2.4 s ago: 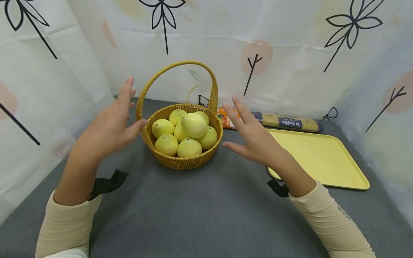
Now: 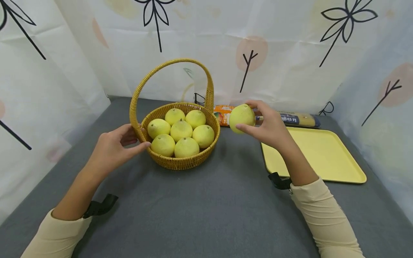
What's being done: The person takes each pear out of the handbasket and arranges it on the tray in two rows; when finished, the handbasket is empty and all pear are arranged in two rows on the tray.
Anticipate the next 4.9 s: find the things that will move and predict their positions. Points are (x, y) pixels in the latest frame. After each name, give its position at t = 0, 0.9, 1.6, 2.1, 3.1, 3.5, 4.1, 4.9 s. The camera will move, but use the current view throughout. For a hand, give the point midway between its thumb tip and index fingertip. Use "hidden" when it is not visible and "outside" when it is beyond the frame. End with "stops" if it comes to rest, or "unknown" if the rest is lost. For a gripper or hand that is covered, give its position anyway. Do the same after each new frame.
yellow-green pear: (242, 118) (270, 121) (271, 126) stops
yellow-green pear: (203, 135) (203, 135) (203, 135) (203, 135) (203, 135) (203, 135) (203, 135) (210, 123)
right hand: (240, 115) (267, 114) (268, 121) (270, 120) (227, 121) (203, 131) (201, 134) (208, 119)

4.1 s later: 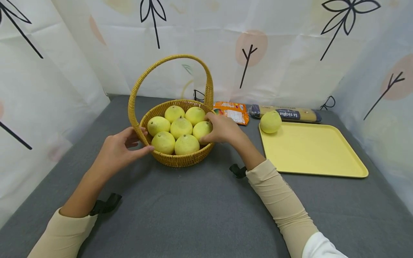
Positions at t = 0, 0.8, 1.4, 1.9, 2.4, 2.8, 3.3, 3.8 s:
yellow-green pear: (203, 132) (210, 120) (227, 108) (262, 98) (290, 100) (298, 108) (293, 120) (292, 123)
right hand: (201, 131) (208, 116) (226, 103) (261, 91) (291, 91) (300, 99) (296, 114) (294, 115)

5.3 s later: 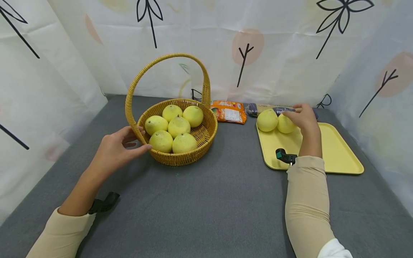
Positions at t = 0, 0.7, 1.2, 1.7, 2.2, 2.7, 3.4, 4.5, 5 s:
yellow-green pear: (193, 116) (193, 116) (193, 116) (192, 116) (192, 114) (194, 109) (191, 110) (204, 117) (222, 119)
right hand: (290, 108) (260, 94) (199, 114) (190, 115) (191, 114) (193, 107) (191, 106) (206, 115) (227, 118)

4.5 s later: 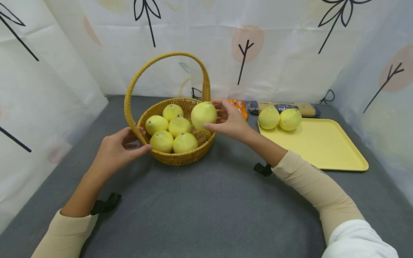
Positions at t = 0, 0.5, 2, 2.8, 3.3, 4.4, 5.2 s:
yellow-green pear: (204, 116) (223, 118) (311, 107) (316, 116) (311, 117) stops
right hand: (206, 114) (227, 117) (316, 103) (320, 110) (312, 112) (312, 104) (233, 114)

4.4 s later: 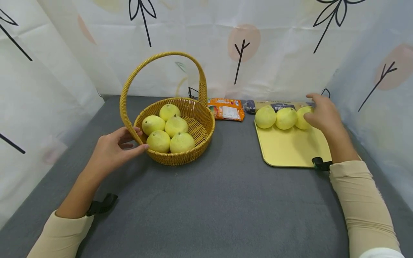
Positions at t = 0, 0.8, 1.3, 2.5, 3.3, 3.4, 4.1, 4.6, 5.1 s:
yellow-green pear: (182, 143) (182, 143) (182, 143) (182, 142) (203, 116) (210, 113) (214, 113) (214, 113) (226, 112)
right hand: (308, 103) (230, 114) (184, 135) (178, 141) (202, 110) (208, 107) (213, 107) (213, 109) (225, 107)

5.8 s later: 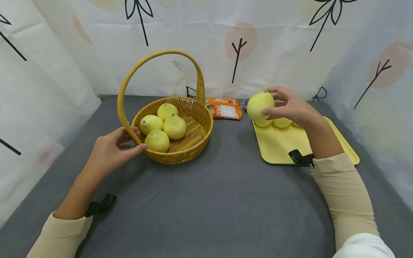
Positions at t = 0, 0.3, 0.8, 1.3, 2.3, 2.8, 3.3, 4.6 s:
yellow-green pear: (261, 106) (281, 99) (305, 97) (319, 98) (325, 118) (324, 117) (324, 116) (328, 115)
right hand: (262, 102) (283, 95) (308, 92) (323, 90) (332, 112) (334, 112) (333, 111) (283, 88)

